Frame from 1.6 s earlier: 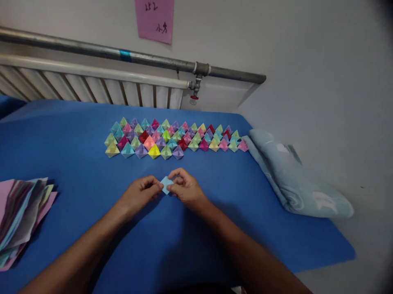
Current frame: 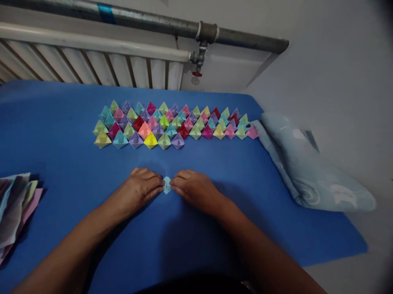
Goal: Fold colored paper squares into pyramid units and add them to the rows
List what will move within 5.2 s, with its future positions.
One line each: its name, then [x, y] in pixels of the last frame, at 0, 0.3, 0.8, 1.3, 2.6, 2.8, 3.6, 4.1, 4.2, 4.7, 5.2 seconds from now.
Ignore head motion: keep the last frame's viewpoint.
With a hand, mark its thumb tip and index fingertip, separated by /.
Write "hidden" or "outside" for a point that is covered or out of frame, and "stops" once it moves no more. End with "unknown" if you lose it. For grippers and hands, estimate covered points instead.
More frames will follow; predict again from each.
left hand: [163, 187]/[164, 188] [165, 188]/[165, 187] [163, 182]/[162, 185] [163, 181]/[160, 185] [159, 191]/[167, 188] [150, 191]/[163, 185] [153, 182]/[155, 185] [155, 183]/[154, 185] [155, 183]/[153, 185] [155, 183]/[153, 185] [162, 185]/[167, 178]
right hand: [172, 187]/[172, 188] [172, 186]/[173, 188] [172, 183]/[174, 187] [171, 180]/[174, 186] [169, 179]/[162, 180] [168, 178]/[163, 181] [163, 182]/[164, 181] [164, 183]/[164, 181] [165, 183]/[164, 181] [168, 184]/[167, 182] [177, 171]/[179, 168]

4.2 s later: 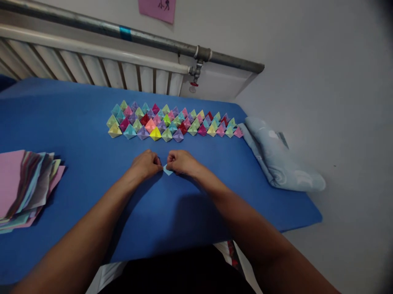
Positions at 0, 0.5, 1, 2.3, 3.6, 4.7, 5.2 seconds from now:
light blue folded paper unit: [168, 170] [168, 168] [170, 170] [171, 158] [172, 165] stops
left hand: [160, 167]/[158, 170] [160, 167]/[158, 169] [166, 168]/[171, 164] [170, 157]/[170, 158] [168, 164]/[167, 167] [169, 168]/[174, 168] [166, 172]/[173, 169]
right hand: [169, 168]/[168, 165] [171, 168]/[171, 165] [179, 157]/[181, 155] [175, 158]/[173, 160] [175, 166]/[175, 168] [175, 164]/[174, 166] [173, 161]/[168, 162]

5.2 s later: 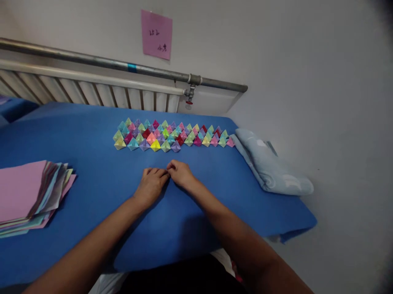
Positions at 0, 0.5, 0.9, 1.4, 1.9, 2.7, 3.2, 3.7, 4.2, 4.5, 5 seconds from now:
light blue folded paper unit: [168, 171] [166, 173] [165, 174] [167, 173] [172, 172] [167, 166] [163, 169] [163, 164] [162, 162] [161, 161] [160, 166]
left hand: [164, 179]/[171, 177] [158, 177]/[167, 175] [159, 177]/[166, 176] [160, 177]/[166, 177] [160, 165]/[163, 166] [164, 166]/[164, 168] [160, 165]/[162, 166] [157, 160]/[158, 163] [162, 162]/[160, 160] [159, 159]/[159, 157] [158, 163]/[161, 163]
right hand: [171, 169]/[167, 170] [169, 174]/[168, 171] [167, 174]/[168, 171] [170, 176]/[170, 171] [177, 153]/[179, 151] [172, 154]/[173, 154] [163, 166]/[162, 167] [168, 162]/[168, 165] stops

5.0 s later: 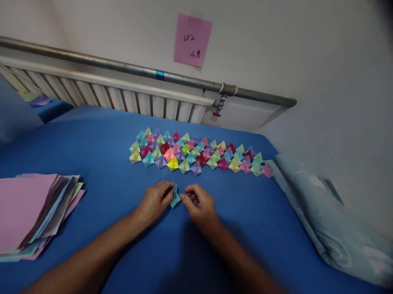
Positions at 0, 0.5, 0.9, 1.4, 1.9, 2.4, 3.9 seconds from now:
light blue folded paper unit: [175, 197] [178, 202] [176, 204] [173, 193] [179, 194] [178, 203] [178, 207]
left hand: [173, 191]/[177, 191] [178, 195]/[179, 196] [176, 196]/[176, 197] [173, 187]/[170, 186] [179, 193]/[176, 189] [176, 198]/[180, 196] [176, 195]/[178, 200]

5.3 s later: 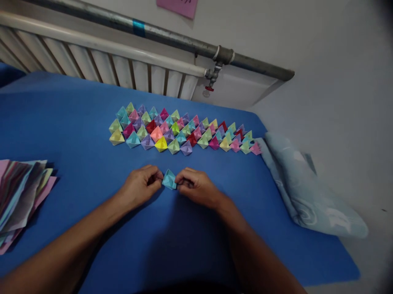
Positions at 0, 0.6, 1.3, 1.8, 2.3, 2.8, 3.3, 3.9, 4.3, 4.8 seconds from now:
light blue folded paper unit: [170, 180] [206, 149] [200, 148] stops
left hand: [161, 179]/[161, 182] [162, 178]/[162, 181] [163, 178]/[161, 181] [162, 179]/[161, 181] [162, 179]/[161, 180] [162, 179]/[162, 181] [162, 179]/[162, 181] [163, 174]/[162, 177] [162, 174]/[160, 167] [150, 192]/[152, 192]
right hand: [182, 186]/[176, 187] [211, 158]/[208, 159] [205, 155]/[200, 157] [204, 155]/[200, 155] [201, 156]/[201, 150] [203, 157]/[202, 150] [202, 154]/[199, 151] [229, 146]/[224, 151] [220, 169]/[218, 170] [211, 197]/[207, 199]

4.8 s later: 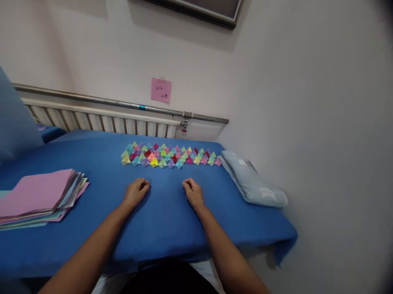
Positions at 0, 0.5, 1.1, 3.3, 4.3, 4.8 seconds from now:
pink paper square: [36, 193] [36, 193] [36, 193] [48, 175] [152, 212] [158, 216]
left hand: [148, 184]/[149, 186] [148, 184]/[148, 186] [151, 183]/[149, 179] [38, 198]/[35, 194] [135, 205]/[132, 203] [142, 211]/[136, 202]
right hand: [183, 181]/[183, 186] [182, 190]/[180, 192] [179, 190]/[178, 191] [180, 191]/[179, 192] [169, 204]/[169, 194] [176, 211]/[175, 211]

